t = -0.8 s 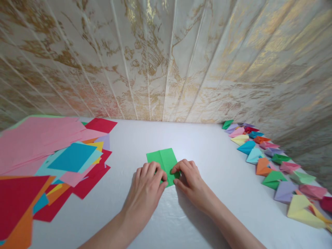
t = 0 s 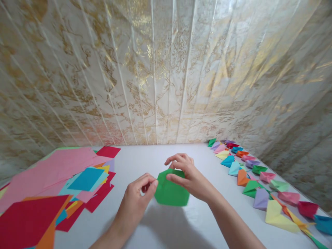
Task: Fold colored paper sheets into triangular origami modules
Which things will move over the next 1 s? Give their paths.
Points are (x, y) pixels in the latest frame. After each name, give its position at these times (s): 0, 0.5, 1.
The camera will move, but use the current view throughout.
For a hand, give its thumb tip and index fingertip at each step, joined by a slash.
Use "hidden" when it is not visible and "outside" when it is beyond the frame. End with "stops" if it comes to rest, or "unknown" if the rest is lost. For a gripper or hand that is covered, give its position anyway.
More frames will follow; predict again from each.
green origami paper: (172, 187) (161, 193) (162, 190)
left hand: (154, 181)/(154, 194) (145, 202)/(155, 201) (152, 206)/(155, 205)
right hand: (165, 175)/(167, 177) (163, 221)/(154, 204) (161, 209)/(155, 207)

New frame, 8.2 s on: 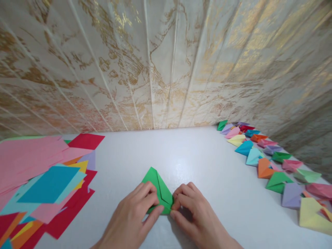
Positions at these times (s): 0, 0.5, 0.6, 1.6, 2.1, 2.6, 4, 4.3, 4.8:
green origami paper: (157, 193) (158, 192) (158, 192) (157, 191) (157, 191) (157, 190) (159, 189) (158, 186) (158, 184)
left hand: (158, 204)/(157, 213) (160, 203)/(160, 209) (160, 203)/(160, 209) (158, 199)/(158, 205) (158, 200)/(160, 200) (160, 198)/(162, 199) (162, 218)/(163, 207) (165, 206)/(162, 208) (152, 199)/(153, 205)
right hand: (176, 211)/(175, 216) (172, 212)/(173, 214) (171, 214)/(173, 216) (174, 204)/(174, 210) (175, 204)/(172, 207) (175, 206)/(167, 211) (185, 219)/(163, 217) (172, 204)/(165, 200) (167, 198)/(169, 202)

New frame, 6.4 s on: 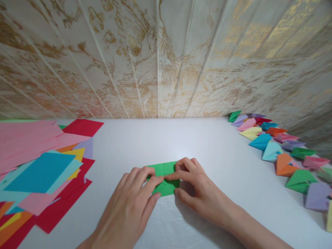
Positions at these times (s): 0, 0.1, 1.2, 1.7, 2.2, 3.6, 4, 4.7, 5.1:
green origami paper: (163, 178) (163, 178) (164, 177) (164, 181) (162, 181) (167, 179) (156, 179) (159, 178) (160, 177)
left hand: (155, 189)/(165, 181) (153, 189)/(165, 181) (162, 187)/(166, 185) (154, 208)/(163, 201) unknown
right hand: (180, 188)/(163, 180) (178, 191)/(162, 182) (171, 199)/(166, 186) (172, 200)/(167, 200) (171, 187)/(173, 191) (190, 175)/(180, 172) (176, 190)/(167, 198) (162, 201)/(168, 208) (165, 194)/(168, 203)

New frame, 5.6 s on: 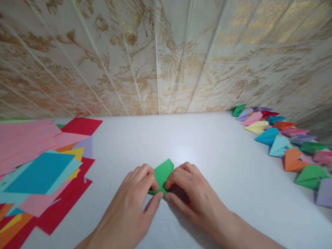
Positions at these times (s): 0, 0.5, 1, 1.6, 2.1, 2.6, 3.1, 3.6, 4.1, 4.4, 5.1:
green origami paper: (162, 176) (162, 177) (162, 177) (162, 177) (162, 178) (162, 179) (158, 181) (158, 181) (163, 176) (171, 179) (171, 180)
left hand: (156, 188)/(158, 195) (155, 188)/(158, 197) (155, 188)/(157, 197) (155, 189)/(157, 192) (155, 189)/(158, 192) (151, 186)/(158, 191) (139, 185)/(154, 189) (150, 221)/(172, 200) (157, 219)/(174, 198) (158, 215)/(172, 194) (159, 220)/(177, 198)
right hand: (169, 192)/(169, 194) (170, 198)/(168, 197) (173, 192)/(167, 194) (178, 202)/(168, 209) (177, 204)/(167, 206) (178, 204)/(164, 206) (180, 197)/(170, 207) (179, 202)/(170, 209) (186, 182)/(168, 189) (185, 176)/(174, 177) (176, 182)/(176, 188)

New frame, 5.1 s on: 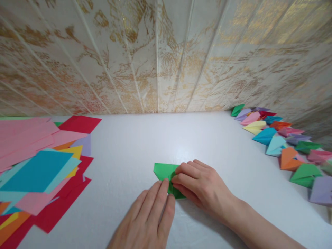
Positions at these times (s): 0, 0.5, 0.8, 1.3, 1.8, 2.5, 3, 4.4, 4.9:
green origami paper: (171, 178) (171, 179) (170, 180) (169, 180) (170, 180) (171, 179) (170, 179) (175, 179) (188, 187)
left hand: (158, 218)/(176, 196) (158, 215)/(174, 195) (159, 211)/(171, 192) (161, 209)/(169, 192) (164, 211)/(171, 195) (161, 210)/(171, 194) (162, 210)/(172, 196) (169, 194)/(171, 199) (173, 181)/(175, 190)
right hand: (175, 180)/(175, 186) (177, 177)/(177, 187) (175, 182)/(171, 184) (176, 182)/(172, 185) (185, 182)/(174, 188) (180, 184)/(173, 180) (185, 183)/(176, 195) (179, 198)/(173, 193) (182, 179)/(182, 179)

